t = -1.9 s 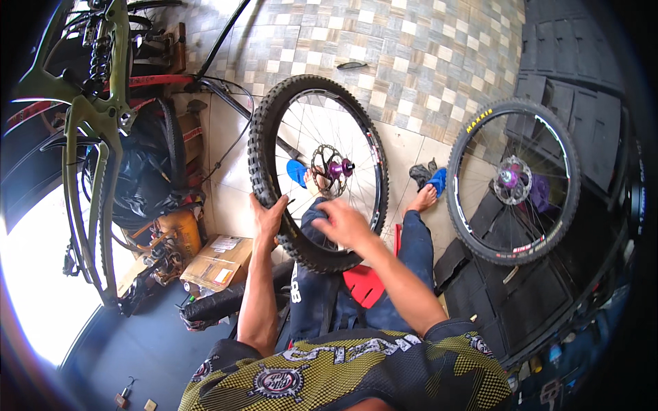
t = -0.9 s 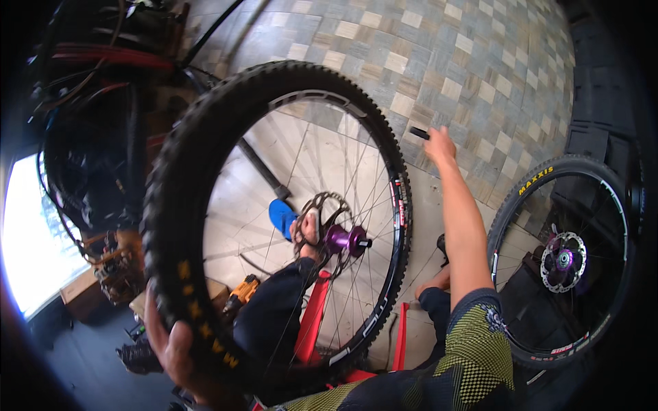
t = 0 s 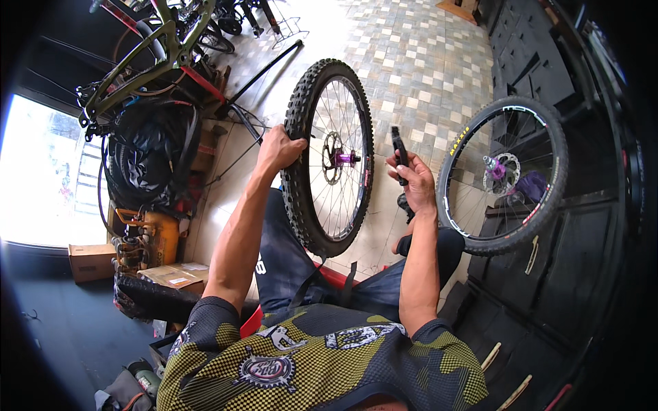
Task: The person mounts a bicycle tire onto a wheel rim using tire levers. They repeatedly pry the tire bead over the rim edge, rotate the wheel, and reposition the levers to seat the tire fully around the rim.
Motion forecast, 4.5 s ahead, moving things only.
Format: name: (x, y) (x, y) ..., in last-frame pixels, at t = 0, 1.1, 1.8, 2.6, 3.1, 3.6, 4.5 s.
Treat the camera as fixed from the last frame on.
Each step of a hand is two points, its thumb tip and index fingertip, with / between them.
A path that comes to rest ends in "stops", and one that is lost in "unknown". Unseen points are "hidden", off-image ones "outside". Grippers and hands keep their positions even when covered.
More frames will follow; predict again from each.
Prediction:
bicycle wheel with knobby Maxxis tire and purple hub: (329, 158) (361, 174) (363, 167) (353, 163) (350, 162) stops
black tire lever: (400, 154) (405, 147) (383, 141) (390, 122) (367, 115) (457, 95) (361, 149)
left hand: (304, 142)/(289, 140) (365, 168)/(366, 162) (369, 155)/(371, 149) (354, 154)/(355, 149) (351, 158)/(351, 152) (347, 157)/(348, 152) (350, 148)/(351, 144)
right hand: (400, 165)/(398, 152) (395, 153)/(397, 144) (386, 149)/(393, 142) (383, 130)/(388, 112) (373, 126)/(381, 117) (447, 99)/(459, 101) (365, 157)/(369, 147)

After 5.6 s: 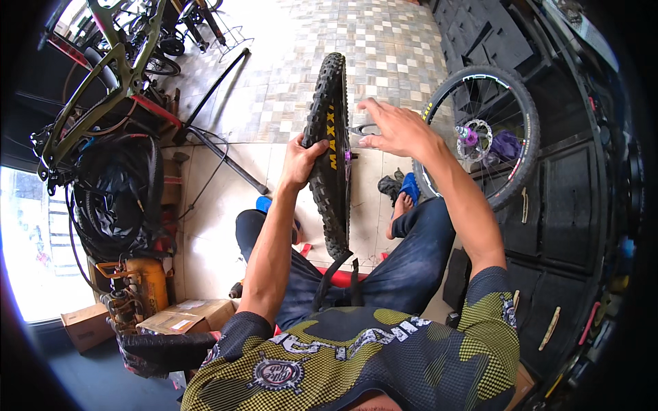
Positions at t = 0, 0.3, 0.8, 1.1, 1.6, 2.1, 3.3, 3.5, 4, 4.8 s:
bicycle wheel with knobby Maxxis tire and purple hub: (330, 156) (335, 152) (336, 150) (335, 143) (305, 141) (301, 142) (305, 164) (302, 166) (298, 163) (293, 157)
black tire lever: (364, 129) (358, 119) (345, 119) (338, 120) (327, 120) (314, 129) (294, 161) (291, 163) (282, 159) (278, 171)
left hand: (327, 142)/(325, 137) (335, 141)/(333, 137) (336, 147)/(336, 141) (333, 147)/(333, 142) (303, 145)/(305, 142) (293, 148)/(295, 147) (265, 165)/(270, 175) (268, 160)/(267, 172) (243, 175)/(270, 174) (271, 173)/(260, 177)
right hand: (369, 133)/(367, 115) (369, 122)/(368, 114) (354, 124)/(353, 123) (355, 122)/(358, 122) (319, 123)/(321, 117) (312, 129)/(319, 130) (297, 162)/(301, 160) (292, 163)/(299, 161) (276, 168)/(279, 154) (279, 164)/(284, 169)

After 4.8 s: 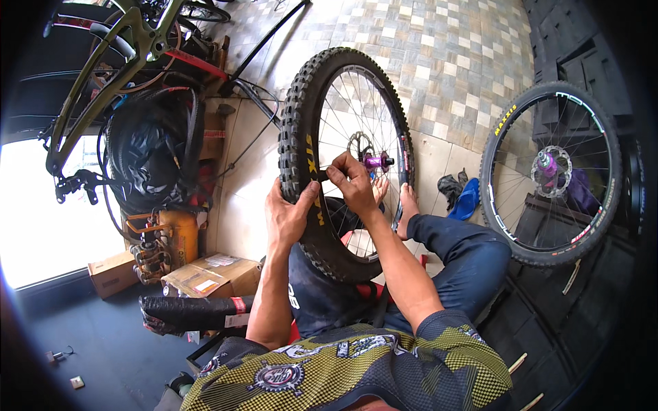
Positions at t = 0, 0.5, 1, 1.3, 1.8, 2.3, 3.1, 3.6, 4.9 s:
bicycle wheel with knobby Maxxis tire and purple hub: (347, 164) (347, 166) (347, 164) (344, 156) (344, 141) (370, 128) (367, 127) (348, 148) (364, 161)
black tire lever: (326, 176) (330, 175) (338, 180) (340, 182) (350, 186) hidden hidden (350, 148) (340, 146)
left hand: (316, 184)/(302, 181) (305, 183)/(302, 177) (303, 191)/(319, 188) (307, 193)/(327, 198) (328, 204)/(337, 192) (372, 207)/(370, 178) (375, 202)/(373, 173) (295, 182)/(328, 180) (305, 161)/(295, 150)
right hand: (328, 169)/(334, 174) (318, 180)/(329, 174) (326, 187)/(336, 176) (332, 189)/(337, 179) (339, 191)/(350, 180) (364, 183)/(375, 174) (368, 177)/(376, 161) (365, 144)/(353, 138) (356, 130)/(339, 140)

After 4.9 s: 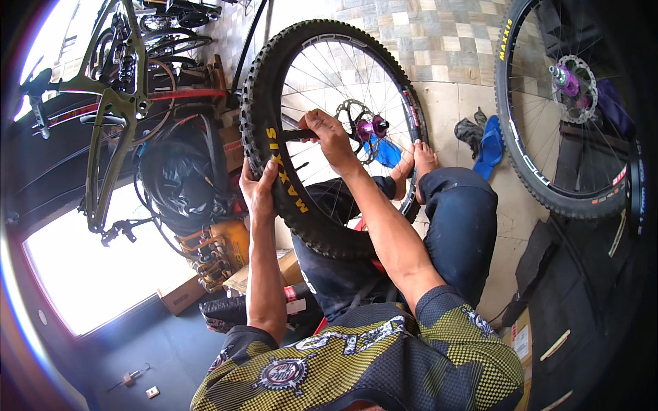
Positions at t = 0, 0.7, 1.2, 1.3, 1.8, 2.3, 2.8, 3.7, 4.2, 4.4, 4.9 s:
bicycle wheel with knobby Maxxis tire and purple hub: (335, 139) (332, 144) (328, 160) (325, 159) (332, 156) (332, 144) (317, 111) (378, 178) (375, 183) (379, 183) (381, 183)
black tire lever: (300, 135) (306, 128) (315, 124) (304, 125) (297, 125) (303, 98) (286, 93) (349, 219) (355, 227) (352, 233) hidden
left hand: (272, 160)/(266, 151) (281, 147)/(287, 144) (269, 143)/(280, 145) (269, 143)/(278, 145) (262, 147)/(270, 140) (254, 122)/(267, 121) (235, 104)/(247, 100) (302, 235)/(297, 198) (338, 279)/(345, 226) (348, 282)/(347, 231) (361, 228)/(345, 225)
right hand: (308, 114)/(298, 128) (315, 111)/(307, 125) (320, 102)/(314, 118) (309, 108)/(308, 120) (300, 116)/(303, 120) (304, 94)/(307, 100) (288, 82)/(298, 95) (333, 189)/(354, 209) (333, 199)/(360, 217) (333, 203)/(361, 219) (334, 202)/(360, 214)

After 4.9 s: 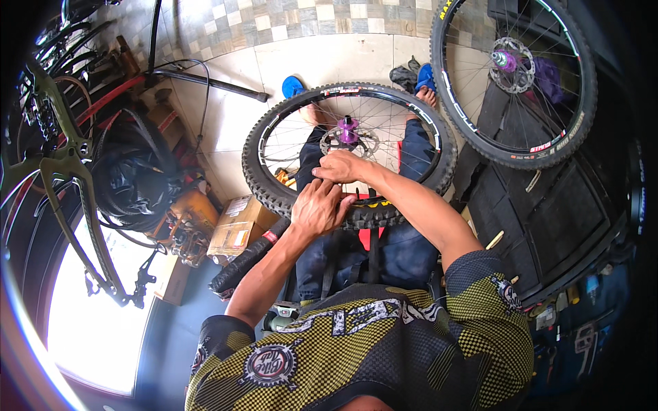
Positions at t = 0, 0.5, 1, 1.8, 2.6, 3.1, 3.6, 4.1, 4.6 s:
black tire lever: hidden hidden hidden (360, 204) (359, 202) (359, 201) (357, 195) (355, 180) (354, 161)
left hand: (352, 199)/(337, 197) (362, 174)/(354, 180) (359, 175)/(351, 181) (339, 242)/(335, 228) (351, 238)/(345, 217) (353, 235)/(345, 219) (360, 204)/(347, 207) (355, 182)/(346, 197) (356, 168)/(347, 184)
right hand: (313, 173)/(332, 173) (321, 164)/(337, 162) (326, 162)/(344, 168) (339, 179)/(351, 186) (340, 176)/(349, 183) (340, 174)/(350, 181) (338, 172)/(347, 179) (339, 164)/(347, 169) (364, 188)/(374, 190)

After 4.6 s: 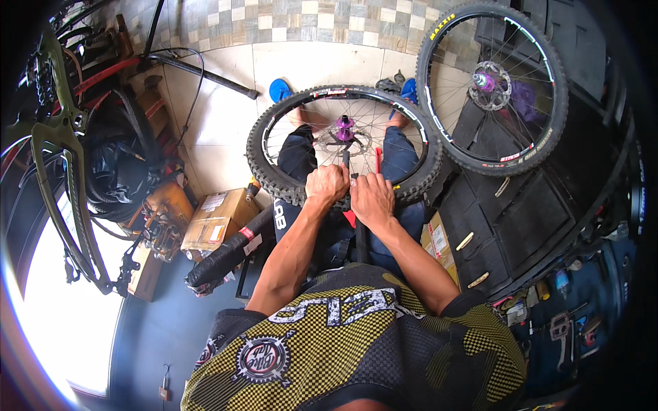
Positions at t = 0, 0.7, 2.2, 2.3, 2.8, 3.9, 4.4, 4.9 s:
left hand: (345, 166)/(335, 181) (348, 162)/(332, 173) (334, 162)/(325, 178) (342, 163)/(329, 178) (343, 159)/(331, 171) (344, 169)/(331, 179) (349, 156)/(337, 169) (351, 162)/(340, 167)
right hand: (353, 183)/(361, 187) (349, 163)/(359, 173) (348, 167)/(361, 182) (348, 166)/(360, 180) (343, 157)/(355, 169) (347, 169)/(354, 179) (350, 160)/(360, 169) (355, 162)/(362, 168)

